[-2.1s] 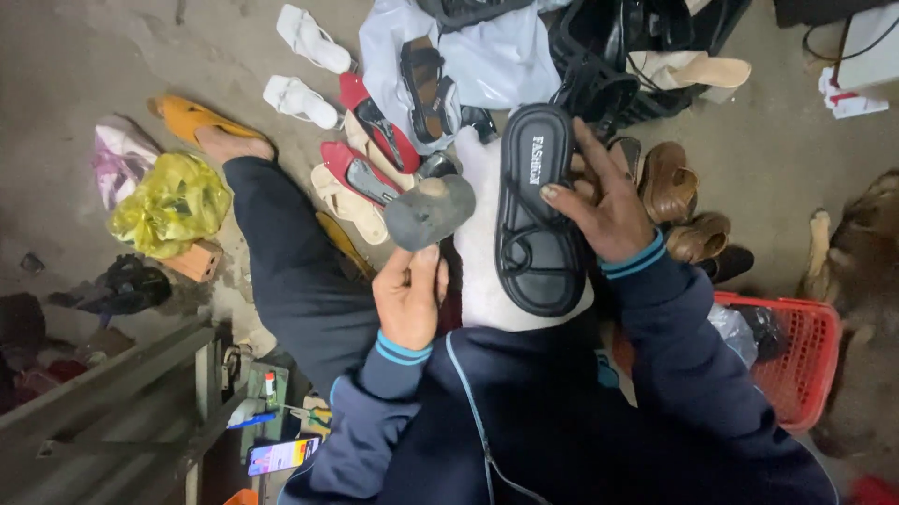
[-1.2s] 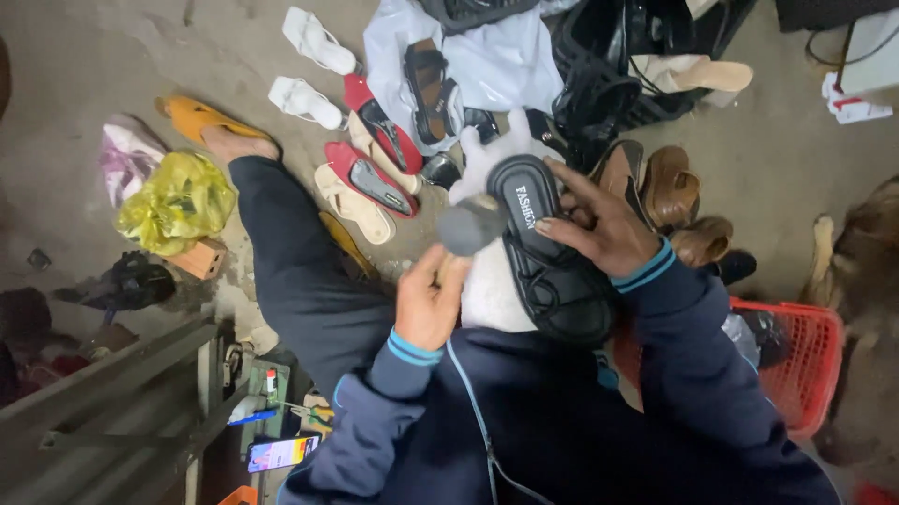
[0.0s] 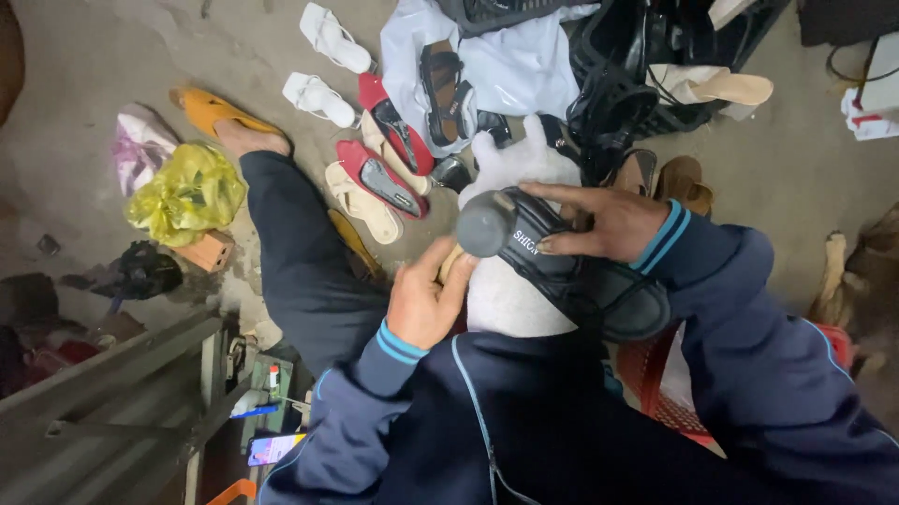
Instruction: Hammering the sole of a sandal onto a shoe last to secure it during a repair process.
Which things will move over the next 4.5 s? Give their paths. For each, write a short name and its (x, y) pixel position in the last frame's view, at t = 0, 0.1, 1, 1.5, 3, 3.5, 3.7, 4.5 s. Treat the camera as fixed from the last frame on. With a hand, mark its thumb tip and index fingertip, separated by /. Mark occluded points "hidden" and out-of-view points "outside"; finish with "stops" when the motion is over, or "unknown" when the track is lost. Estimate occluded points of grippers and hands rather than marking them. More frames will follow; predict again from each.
rubber mallet with wooden handle: (483, 227) (483, 228) (451, 227) (442, 216) (509, 276) (529, 271) (516, 283) (498, 220)
black strappy FASHION sandal: (573, 267) (581, 267) (583, 238) (592, 210) (581, 230) (575, 221) (567, 222) (556, 219)
left hand: (468, 257)/(466, 265) (466, 262)/(471, 264) (439, 264)/(443, 241) (430, 255)/(438, 263) (499, 307)/(498, 322) (502, 299)/(495, 313) (504, 300)/(507, 300) (479, 246)/(483, 263)
right hand: (546, 250)/(523, 182) (545, 250)/(524, 182) (654, 291)/(646, 256) (638, 198)/(666, 174) (610, 212)/(629, 172) (599, 201)/(645, 137) (585, 201)/(628, 127) (582, 189)/(613, 124)

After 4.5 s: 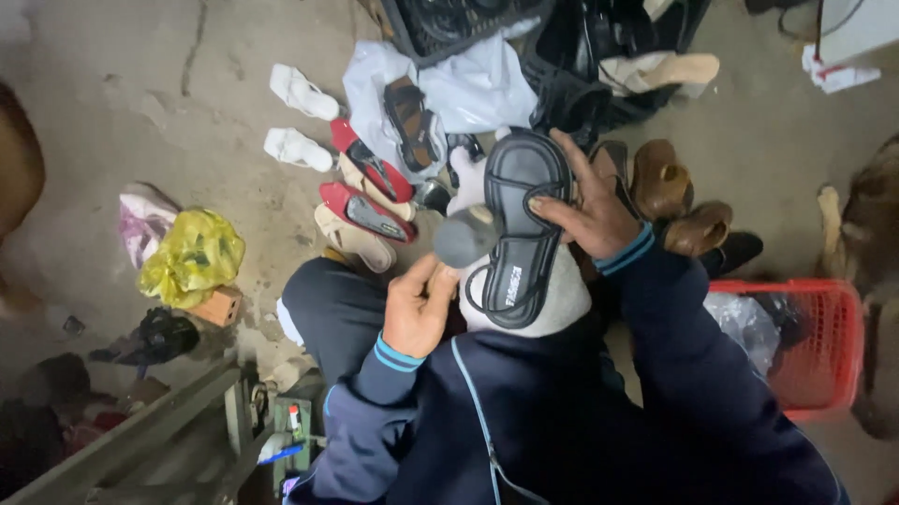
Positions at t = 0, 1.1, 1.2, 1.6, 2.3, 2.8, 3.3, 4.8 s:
rubber mallet with wooden handle: (465, 238) (451, 239) (439, 237) (455, 233) (448, 220) (470, 230) (451, 240) (443, 226)
black strappy FASHION sandal: (524, 229) (542, 289) (540, 285) (545, 291) (552, 260) (555, 260) (551, 261) (509, 242)
left hand: (452, 266)/(459, 281) (442, 265)/(445, 279) (439, 266)/(446, 270) (446, 265)/(447, 249) (445, 260)/(445, 240) (460, 259)/(460, 247) (446, 270)/(448, 263) (438, 261)/(450, 273)
right hand: (541, 197)/(560, 133) (538, 250)/(526, 185) (544, 252)/(536, 187) (549, 304)/(570, 230) (557, 254)/(541, 200) (554, 257)/(530, 208) (634, 311)/(652, 216) (550, 224)/(549, 186)

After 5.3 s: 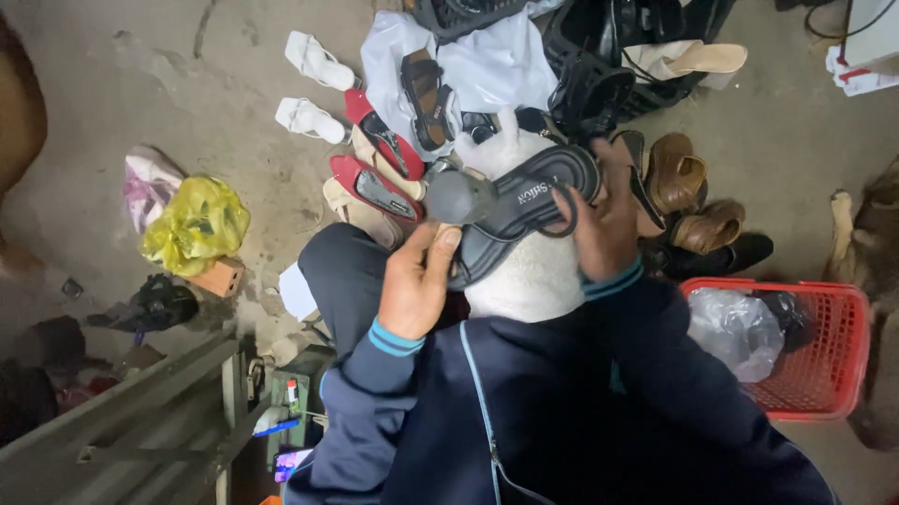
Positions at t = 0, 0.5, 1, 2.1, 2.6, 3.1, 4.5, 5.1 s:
rubber mallet with wooden handle: (458, 199) (455, 210) (450, 220) (505, 203) (495, 200) (431, 194) (442, 179) (415, 190)
black strappy FASHION sandal: (520, 210) (531, 236) (540, 250) (540, 272) (536, 269) (554, 227) (533, 213) (543, 216)
left hand: (452, 234)/(460, 240) (453, 246)/(459, 265) (452, 258)/(461, 265) (490, 234)/(485, 252) (481, 238)/(489, 242) (426, 232)/(437, 222) (436, 212)/(446, 223) (414, 219)/(437, 253)
right hand: (555, 190)/(596, 145) (562, 160)/(564, 123) (536, 186)/(538, 135) (534, 225)/(541, 168) (551, 301)/(566, 263) (576, 286)/(601, 243) (550, 263)/(566, 211) (563, 260)/(576, 191)

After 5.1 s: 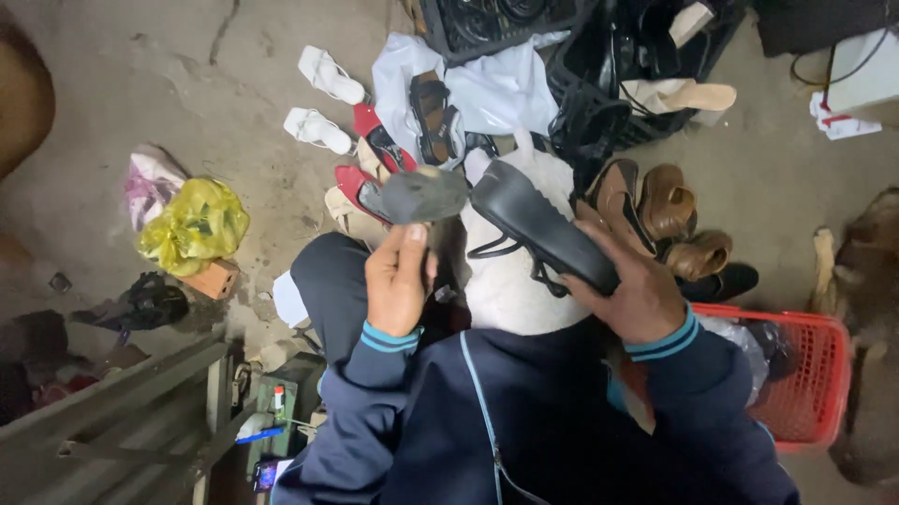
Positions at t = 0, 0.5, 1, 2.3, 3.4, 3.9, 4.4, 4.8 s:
rubber mallet with wooden handle: (421, 198) (425, 196) (454, 188) (481, 208) (491, 222) (486, 225) (472, 223) (487, 223)
black strappy FASHION sandal: (542, 229) (564, 232) (549, 222) (547, 137) (593, 160) (593, 161) (591, 183) (595, 213)
left hand: (418, 226)/(439, 259) (430, 231)/(445, 251) (453, 223)/(469, 245) (470, 242)/(471, 257) (481, 254)/(475, 260) (478, 255)/(471, 243) (464, 259)/(466, 263) (469, 260)/(465, 271)
right hand: (560, 272)/(575, 206) (589, 244)/(589, 209) (564, 230)/(567, 200) (561, 159)/(580, 147) (570, 173)/(607, 152) (623, 187)/(622, 171) (652, 159)/(674, 145) (685, 226)/(696, 215)

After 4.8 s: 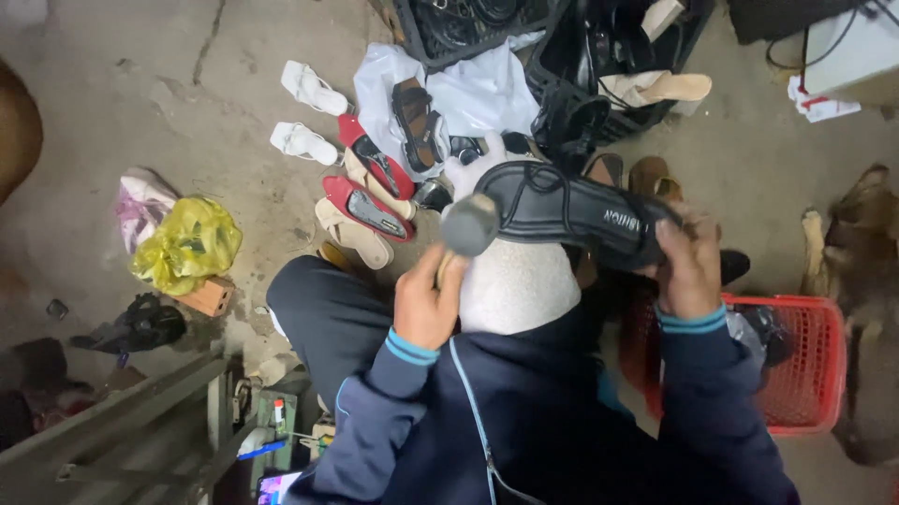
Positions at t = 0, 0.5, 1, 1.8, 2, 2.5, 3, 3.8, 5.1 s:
rubber mallet with wooden handle: (469, 227) (443, 222) (457, 210) (452, 206) (453, 203) (483, 238) (502, 243) (491, 246) (511, 256)
black strappy FASHION sandal: (576, 213) (533, 242) (519, 211) (513, 206) (518, 205) (526, 150) (534, 140) (547, 151) (549, 162)
left hand: (453, 264)/(450, 275) (439, 256)/(443, 255) (451, 238)/(457, 251) (447, 234)/(451, 250) (449, 233)/(456, 248) (469, 268)/(477, 269) (484, 279)/(485, 253) (474, 278)/(480, 261) (501, 286)/(488, 260)
right hand: (662, 221)/(672, 210) (561, 276)/(561, 249) (527, 231)/(545, 191) (515, 231)/(524, 204) (508, 220)/(519, 212) (517, 164)/(547, 160) (531, 168)/(562, 164) (538, 162)/(552, 156) (562, 159)/(558, 167)

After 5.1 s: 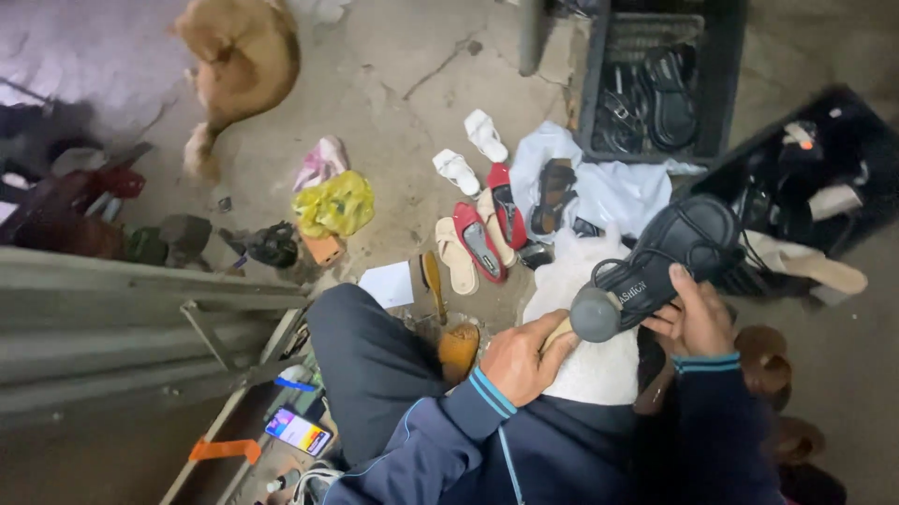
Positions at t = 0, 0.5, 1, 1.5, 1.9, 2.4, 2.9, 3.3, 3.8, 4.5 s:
rubber mallet with wooden handle: (591, 317) (585, 313) (575, 317) (530, 265) (538, 260) (573, 282) (580, 264) (560, 238) (517, 239) (564, 254)
black strappy FASHION sandal: (662, 262) (680, 277) (667, 291) (640, 294) (635, 302) (597, 254) (611, 255) (604, 260) (622, 288) (595, 267)
left hand: (571, 336)/(570, 312) (566, 342)/(563, 311) (551, 335)/(551, 311) (513, 283)/(523, 259) (519, 277)/(528, 275) (538, 300)/(539, 306) (556, 274)/(542, 290) (530, 257)/(530, 264) (515, 265)/(509, 276) (536, 272)/(542, 277)
right hand: (675, 263)/(668, 271) (672, 287)/(675, 289) (777, 290)/(749, 276) (699, 311)/(705, 320) (683, 335)/(675, 322) (607, 305)/(644, 275) (602, 311)/(654, 261) (612, 301)/(632, 263) (641, 343)/(662, 300) (565, 281)/(614, 227)

